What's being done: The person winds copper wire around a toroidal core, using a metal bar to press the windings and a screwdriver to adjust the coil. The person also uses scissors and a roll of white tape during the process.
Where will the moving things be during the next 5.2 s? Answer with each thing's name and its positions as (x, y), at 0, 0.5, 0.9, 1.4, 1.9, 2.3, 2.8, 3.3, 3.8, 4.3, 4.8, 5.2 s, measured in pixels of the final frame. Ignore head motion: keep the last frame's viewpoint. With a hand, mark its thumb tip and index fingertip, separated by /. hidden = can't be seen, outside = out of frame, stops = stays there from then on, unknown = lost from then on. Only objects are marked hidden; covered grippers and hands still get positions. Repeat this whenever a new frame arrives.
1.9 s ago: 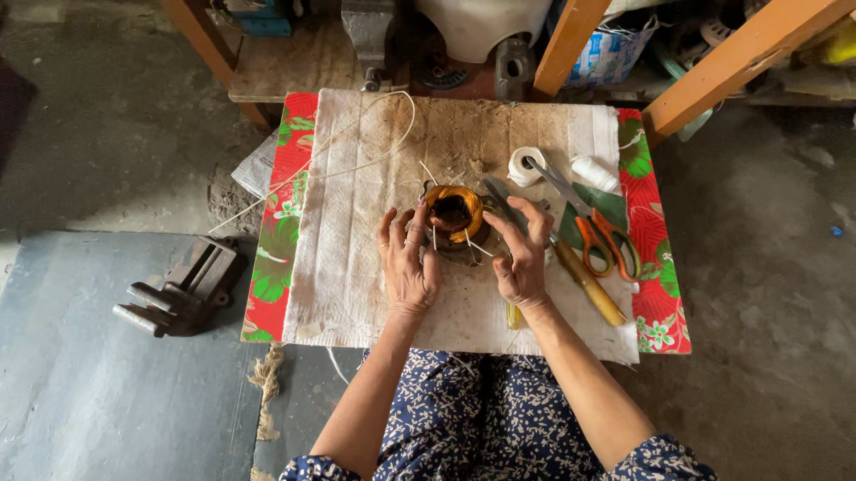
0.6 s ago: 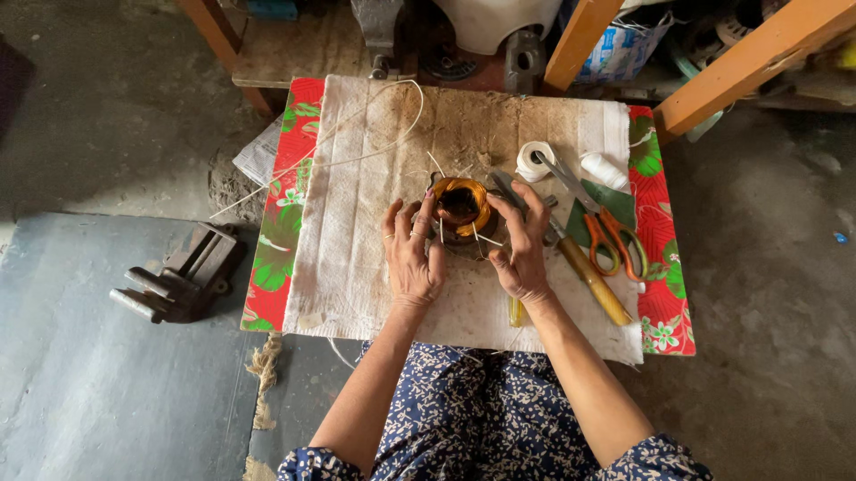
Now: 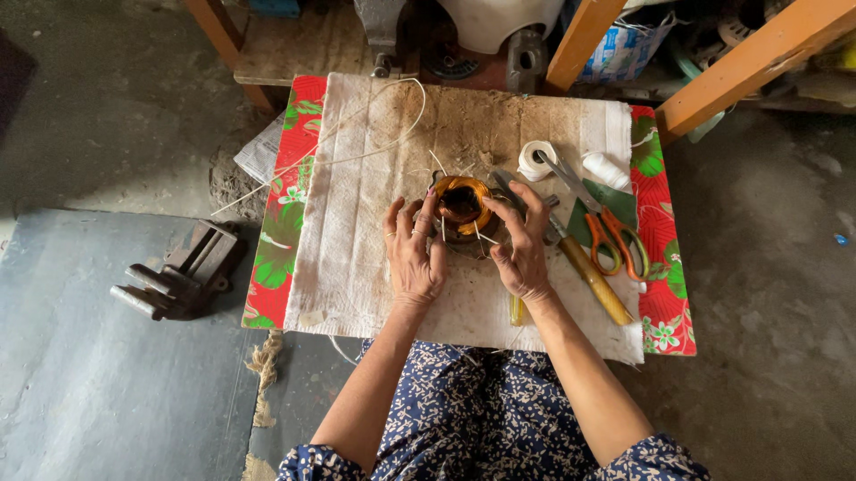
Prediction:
right hand: (496, 250)/(488, 199) (513, 238)/(504, 205) (484, 216)/(490, 207) (505, 202)/(511, 206) (500, 209)/(511, 202) (493, 205)/(499, 204) (502, 199)/(505, 197) (531, 192)/(524, 192) (557, 213)/(553, 199) (540, 221)/(537, 208) (520, 216)/(532, 194) (494, 213)/(493, 209)

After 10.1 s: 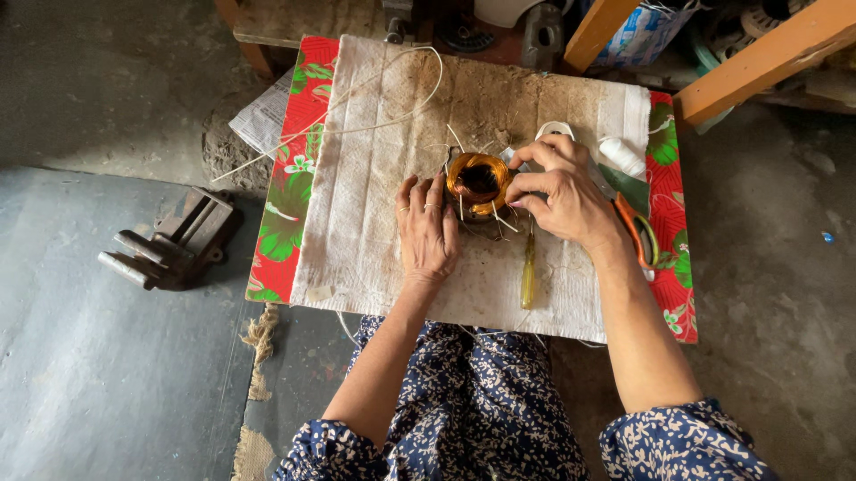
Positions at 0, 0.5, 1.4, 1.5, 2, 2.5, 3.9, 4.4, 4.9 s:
right hand: (520, 207)/(515, 202) (508, 221)/(516, 198) (509, 203)/(511, 191) (507, 199)/(510, 192) (507, 197)/(510, 196) (504, 190)/(508, 187) (507, 190)/(512, 184) (503, 197)/(506, 191) (507, 185)/(512, 179)

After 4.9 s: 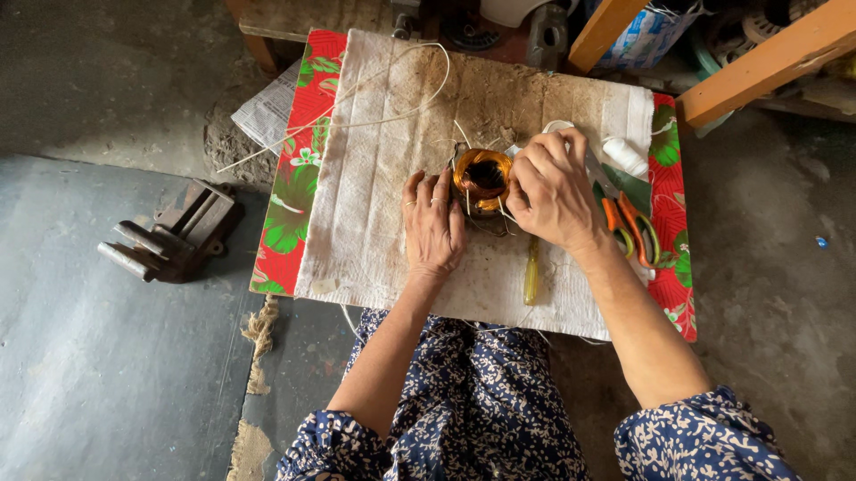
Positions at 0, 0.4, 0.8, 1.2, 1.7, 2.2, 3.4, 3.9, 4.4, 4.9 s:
left hand: (456, 202)/(446, 167) (456, 203)/(445, 167) (455, 205)/(446, 168) (455, 204)/(445, 168) (456, 204)/(445, 168) (455, 205)/(445, 169) (456, 207)/(445, 171) (455, 206)/(443, 170) (441, 190)/(432, 164) (520, 190)/(520, 173)
right hand: (514, 183)/(520, 177) (524, 175)/(527, 172) (544, 158)/(543, 153) (513, 185)/(522, 151) (522, 182)/(527, 158) (513, 190)/(515, 163) (516, 189)/(505, 166) (521, 188)/(510, 162) (547, 181)/(547, 147) (549, 184)/(545, 147)

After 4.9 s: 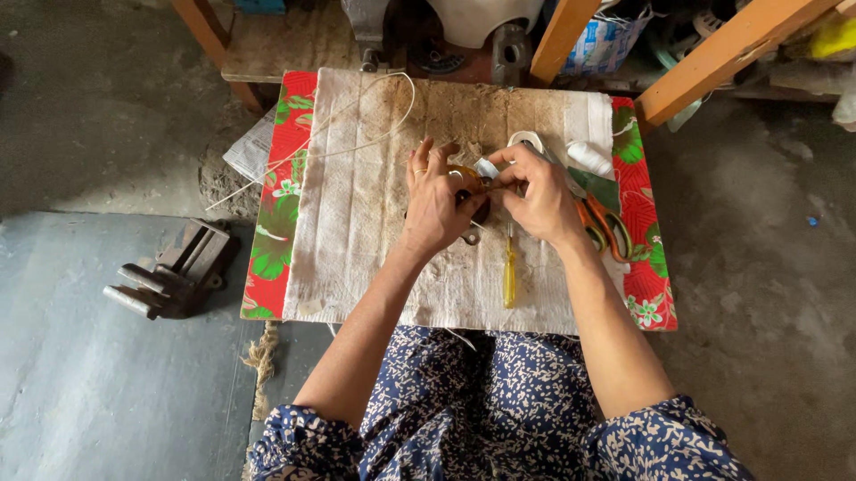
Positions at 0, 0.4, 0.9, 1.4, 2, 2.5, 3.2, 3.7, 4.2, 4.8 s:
left hand: (479, 202)/(477, 185) (482, 205)/(480, 188) (472, 198)/(471, 180) (491, 209)/(491, 198) (482, 196)/(476, 181) (473, 199)/(471, 185) (464, 170)/(456, 163) (479, 198)/(476, 181) (486, 200)/(485, 184) (470, 183)/(465, 165)
right hand: (503, 193)/(493, 160) (498, 192)/(494, 160) (498, 185)/(503, 155) (491, 178)/(490, 155) (491, 204)/(503, 171) (496, 178)/(500, 163) (500, 180)/(510, 156) (498, 197)/(502, 181) (483, 175)/(490, 162) (499, 197)/(507, 168)

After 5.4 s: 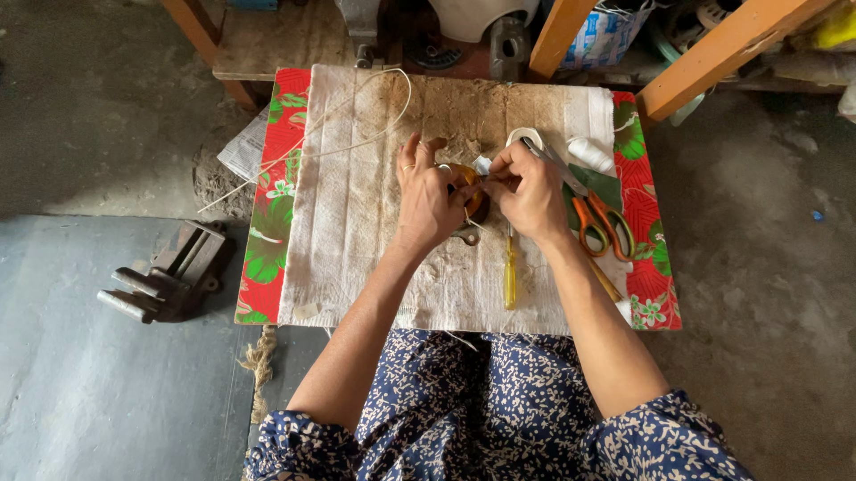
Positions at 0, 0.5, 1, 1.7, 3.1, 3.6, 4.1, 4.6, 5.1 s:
left hand: (467, 191)/(467, 178) (492, 207)/(481, 194) (465, 197)/(472, 177) (476, 204)/(476, 190) (472, 203)/(473, 194) (482, 203)/(470, 181) (472, 197)/(473, 177) (475, 201)/(476, 184) (466, 199)/(464, 187)
right hand: (486, 181)/(494, 171) (476, 179)/(483, 166) (483, 206)/(493, 171) (473, 182)/(481, 164) (485, 182)/(489, 153) (501, 183)/(497, 144) (482, 203)/(489, 169) (485, 200)/(490, 170) (481, 183)/(487, 158)

